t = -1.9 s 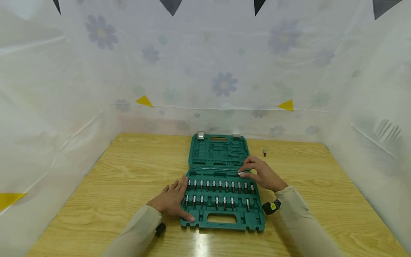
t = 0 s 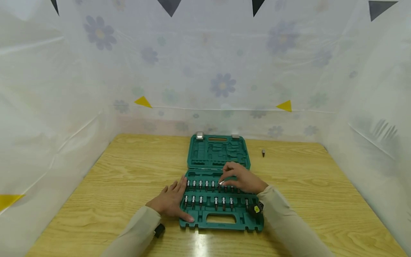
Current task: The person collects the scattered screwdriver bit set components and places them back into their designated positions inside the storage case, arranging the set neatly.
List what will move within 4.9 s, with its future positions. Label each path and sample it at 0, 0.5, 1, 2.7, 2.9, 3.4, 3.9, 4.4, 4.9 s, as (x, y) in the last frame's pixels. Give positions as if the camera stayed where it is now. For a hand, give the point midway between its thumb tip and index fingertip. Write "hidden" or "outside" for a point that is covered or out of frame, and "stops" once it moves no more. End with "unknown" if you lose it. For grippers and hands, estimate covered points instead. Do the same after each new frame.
silver socket bit with black tip: (220, 184) (216, 188) (214, 192) (208, 201) stops
right hand: (222, 185) (219, 190) (215, 194) (210, 201) stops

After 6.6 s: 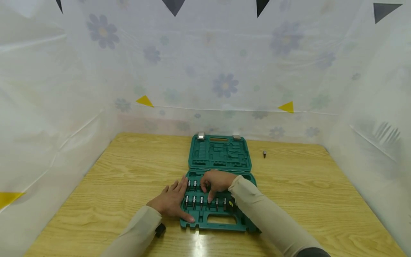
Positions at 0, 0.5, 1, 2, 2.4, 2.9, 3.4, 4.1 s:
right hand: (208, 198) (209, 197) (208, 198) (209, 198) (209, 198) (209, 197) (211, 189) (222, 172)

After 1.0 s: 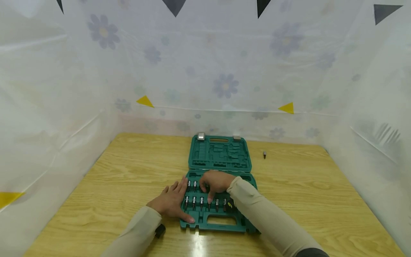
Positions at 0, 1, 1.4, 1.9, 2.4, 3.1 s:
right hand: (208, 198) (209, 198) (209, 199) (209, 197) (211, 189) (223, 173)

